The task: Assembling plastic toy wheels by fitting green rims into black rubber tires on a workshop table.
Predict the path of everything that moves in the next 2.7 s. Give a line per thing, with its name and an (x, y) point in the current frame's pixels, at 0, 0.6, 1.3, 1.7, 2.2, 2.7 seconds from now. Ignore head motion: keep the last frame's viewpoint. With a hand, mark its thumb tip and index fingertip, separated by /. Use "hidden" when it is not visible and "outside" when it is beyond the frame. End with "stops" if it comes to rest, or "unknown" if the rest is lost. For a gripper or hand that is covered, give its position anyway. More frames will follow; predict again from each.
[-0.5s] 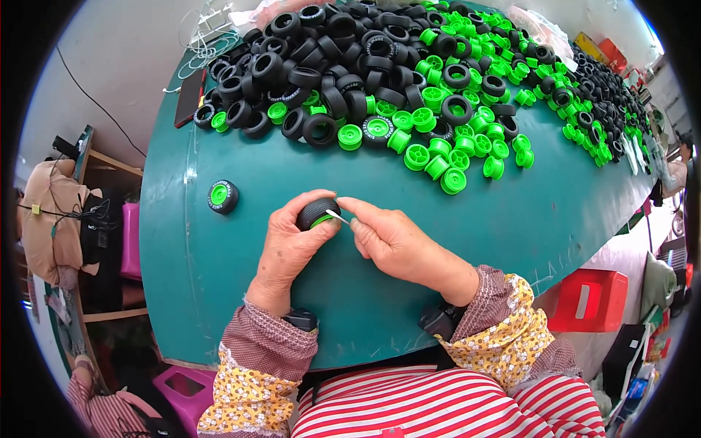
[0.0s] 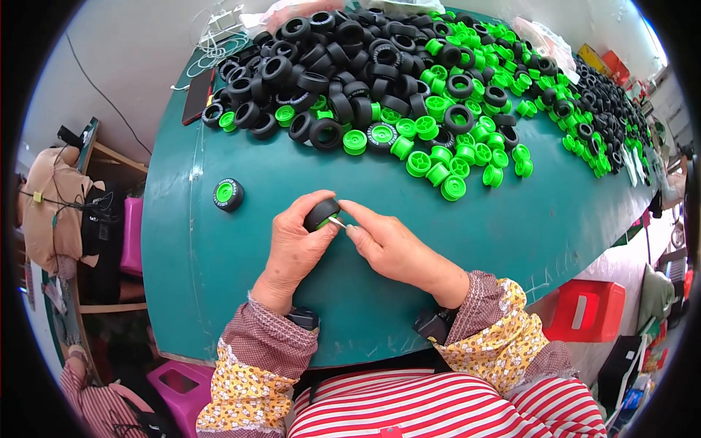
black toy tire with green rim: (322, 215) (330, 217) (338, 222) (337, 225) (333, 217) (341, 217)
thin metal pry tool: (338, 223) (348, 222) stops
left hand: (337, 223)/(333, 195) (342, 226)/(338, 196) (338, 231)/(335, 203) (339, 228)/(336, 206) (346, 222)/(338, 203) (352, 227)/(347, 212)

